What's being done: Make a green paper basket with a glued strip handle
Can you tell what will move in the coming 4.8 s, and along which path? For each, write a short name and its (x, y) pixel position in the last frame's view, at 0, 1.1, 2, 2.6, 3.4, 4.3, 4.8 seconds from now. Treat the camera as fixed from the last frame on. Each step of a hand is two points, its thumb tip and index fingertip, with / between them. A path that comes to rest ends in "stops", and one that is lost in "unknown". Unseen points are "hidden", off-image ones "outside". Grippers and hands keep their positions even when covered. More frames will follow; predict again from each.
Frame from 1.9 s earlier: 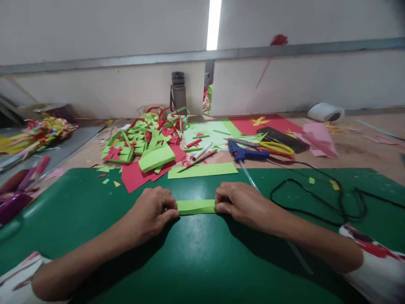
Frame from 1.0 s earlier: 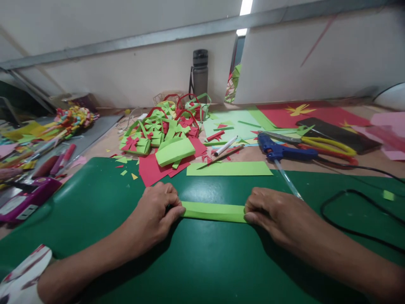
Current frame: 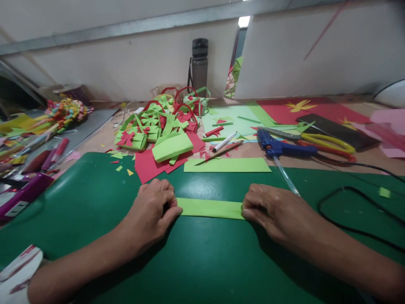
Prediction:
folded green paper strip: (223, 209) (229, 211) (220, 208) (231, 212) (234, 214) (234, 213) (225, 209)
left hand: (179, 205)/(171, 215) (196, 218)/(227, 217) (149, 198)/(155, 196) (234, 227)/(234, 224) (235, 220)/(234, 224) (217, 214)/(214, 221) (189, 208)/(185, 213)
right hand: (246, 207)/(253, 220) (250, 210)/(252, 217) (250, 210)/(252, 216) (276, 213)/(280, 218) (277, 229)/(280, 229) (260, 217)/(270, 229) (233, 217)/(241, 222)

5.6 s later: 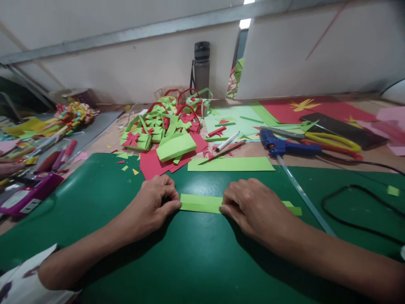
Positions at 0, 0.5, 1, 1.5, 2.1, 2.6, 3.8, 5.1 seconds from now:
left hand: (179, 200)/(174, 208) (180, 199)/(175, 207) (182, 203)/(178, 210) (183, 201)/(177, 211) (183, 200)/(178, 210) (184, 204)/(208, 196) (151, 211)/(173, 210) (245, 260)/(243, 214)
right hand: (224, 204)/(231, 211) (225, 204)/(232, 213) (225, 205)/(230, 211) (224, 205)/(230, 211) (224, 204)/(230, 211) (225, 204)/(230, 211) (225, 202)/(231, 210) (269, 205)/(279, 218)

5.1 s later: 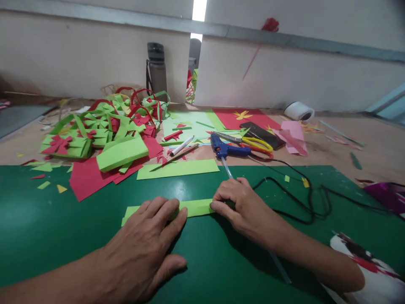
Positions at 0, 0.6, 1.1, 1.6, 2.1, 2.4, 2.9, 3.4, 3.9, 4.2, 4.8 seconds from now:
left hand: (187, 263)/(190, 215) (186, 294)/(195, 212) (186, 280)/(197, 212) (188, 286)/(200, 216) (190, 289)/(202, 218) (195, 298)/(205, 219) (202, 286)/(205, 217) (199, 283)/(204, 218) (195, 279)/(206, 217) (187, 280)/(198, 216) (118, 267)/(135, 219)
right hand: (211, 203)/(218, 213) (204, 202)/(211, 213) (206, 203)/(209, 214) (204, 204)/(210, 212) (221, 203)/(225, 214) (227, 202)/(232, 214) (227, 202)/(223, 207) (233, 220)/(227, 218) (234, 215)/(225, 210) (215, 225)/(211, 222) (222, 221)/(210, 215)

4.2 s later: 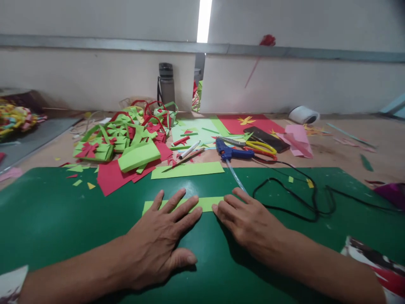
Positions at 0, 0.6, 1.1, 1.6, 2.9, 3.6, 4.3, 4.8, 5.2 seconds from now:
folded green paper strip: (189, 205) (189, 205) (189, 205) (194, 203) stops
left hand: (197, 264)/(205, 210) (137, 251)/(151, 212) (155, 232)/(165, 214) (198, 214)/(198, 214) (187, 196)/(181, 207) (187, 198)/(180, 207) (187, 198)/(179, 206) (185, 197)/(179, 206) (186, 196)/(184, 202)
right hand: (221, 220)/(218, 217) (227, 216)/(217, 211) (228, 212)/(219, 213) (234, 205)/(232, 208) (227, 197)/(235, 208) (234, 198)/(233, 205) (237, 203)/(233, 205) (235, 201)/(232, 204) (230, 196)/(231, 202)

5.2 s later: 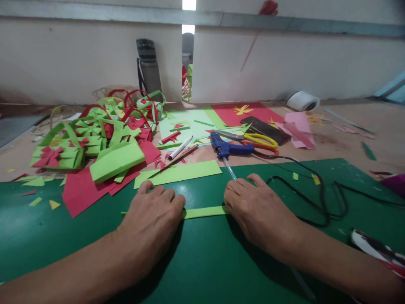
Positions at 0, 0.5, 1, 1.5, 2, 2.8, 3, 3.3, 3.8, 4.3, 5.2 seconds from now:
folded green paper strip: (187, 214) (187, 214) (192, 213) (196, 213) (195, 212) (186, 219) (189, 216) (188, 216) (190, 215) stops
left hand: (178, 207)/(176, 214) (185, 223)/(205, 213) (180, 221)/(202, 214) (184, 220)/(205, 217) (170, 221)/(186, 215) (169, 222)/(182, 217) (164, 221)/(162, 226) (142, 218)/(138, 230) (141, 216)/(137, 228) (142, 214)/(137, 227) (143, 213)/(140, 224)
right hand: (230, 203)/(231, 210) (222, 222)/(207, 213) (243, 226)/(239, 222) (246, 216)/(239, 211) (231, 222)/(227, 222) (194, 217)/(193, 219) (192, 213)/(196, 223) (189, 207)/(197, 218) (190, 205)/(197, 216) stops

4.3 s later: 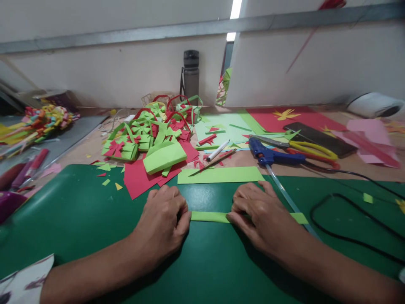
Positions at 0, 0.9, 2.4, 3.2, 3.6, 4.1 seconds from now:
folded green paper strip: (235, 218) (233, 218) (230, 217) (235, 205) (234, 204) (232, 189)
left hand: (186, 209)/(182, 220) (187, 209)/(183, 218) (209, 232)/(216, 217) (216, 209)/(225, 210) (210, 209)/(217, 217) (190, 195)/(191, 205)
right hand: (231, 209)/(241, 222) (231, 210)/(241, 221) (232, 210)/(236, 211) (257, 212)/(246, 218) (251, 216)/(239, 217) (280, 183)/(267, 193)

